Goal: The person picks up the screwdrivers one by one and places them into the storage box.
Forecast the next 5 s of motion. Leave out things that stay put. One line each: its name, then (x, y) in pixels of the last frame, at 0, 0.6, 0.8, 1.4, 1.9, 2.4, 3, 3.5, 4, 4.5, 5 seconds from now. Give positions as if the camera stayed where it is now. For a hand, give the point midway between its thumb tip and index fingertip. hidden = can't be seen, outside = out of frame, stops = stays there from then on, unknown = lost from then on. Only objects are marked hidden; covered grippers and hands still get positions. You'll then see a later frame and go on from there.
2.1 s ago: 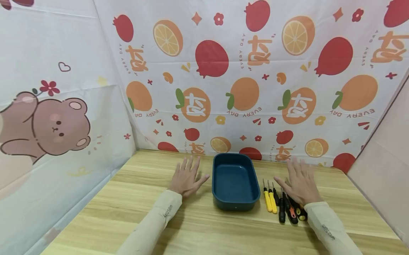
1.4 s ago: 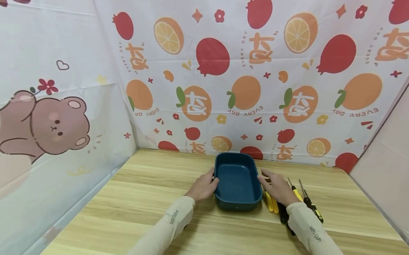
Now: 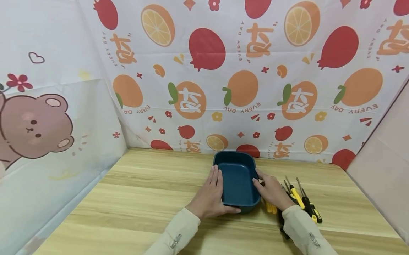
yellow-handled screwdriver: (295, 193) (296, 194) (296, 195) (295, 192) (266, 174) (233, 180) hidden hidden (220, 197) stops
right hand: (245, 174) (281, 187) (282, 190) (280, 186) (254, 168) (221, 173) (210, 184) unknown

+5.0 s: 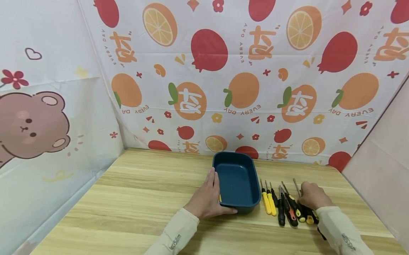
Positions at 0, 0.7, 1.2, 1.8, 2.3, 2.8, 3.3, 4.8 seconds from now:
long black screwdriver with yellow end cap: (302, 205) (303, 203) (289, 189) (246, 179) (229, 188) (224, 191) stops

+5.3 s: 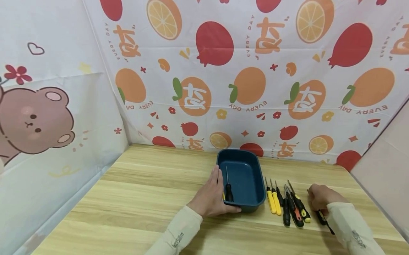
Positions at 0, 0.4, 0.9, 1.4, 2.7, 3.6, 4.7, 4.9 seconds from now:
small black and yellow screwdriver: (320, 213) (310, 198) (288, 179) (263, 179) (236, 192) stops
right hand: (306, 204) (297, 192) (277, 175) (251, 169) (223, 189) (228, 182) (287, 194) (287, 196)

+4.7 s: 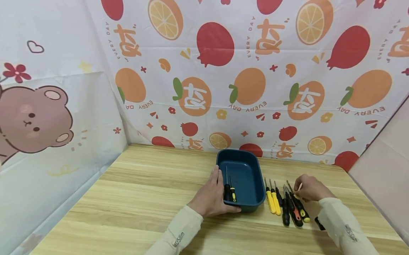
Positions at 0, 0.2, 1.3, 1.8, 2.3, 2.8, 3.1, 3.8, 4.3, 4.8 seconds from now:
screwdriver with yellow and black patterned handle: (300, 206) (300, 206) (301, 202) (301, 197) (280, 180) (251, 179) (241, 186) (237, 191) stops
right hand: (286, 194) (287, 196) (287, 196) (286, 190) (266, 170) (240, 171) (230, 179) (224, 185) (230, 177) (263, 167)

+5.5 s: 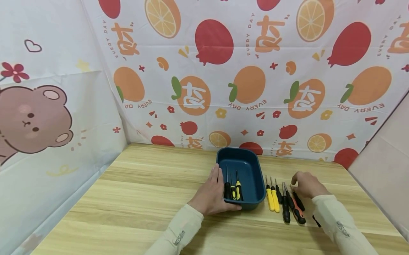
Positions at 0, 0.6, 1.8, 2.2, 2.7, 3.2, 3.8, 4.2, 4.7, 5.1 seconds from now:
black-handled screwdriver: (298, 200) (298, 202) (260, 178) (249, 181) (244, 189) stops
right hand: (282, 189) (283, 195) (245, 167) (235, 173) (233, 181) (233, 184) (232, 186) (231, 179) (250, 165) (270, 174)

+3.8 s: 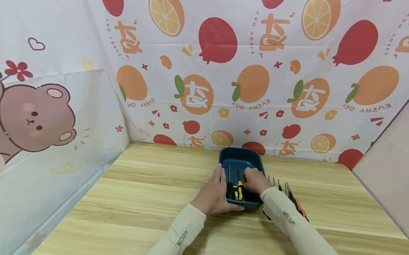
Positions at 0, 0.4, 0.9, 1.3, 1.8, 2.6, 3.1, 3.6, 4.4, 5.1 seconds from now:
orange and black screwdriver: (300, 208) (300, 208) (300, 208) (300, 208) (300, 208) (300, 209) (300, 209) (301, 210) (298, 196) (265, 178)
right hand: (235, 186) (234, 179) (253, 165) (273, 175) (284, 193) (286, 199) (284, 199) (286, 201) (282, 186) (251, 170)

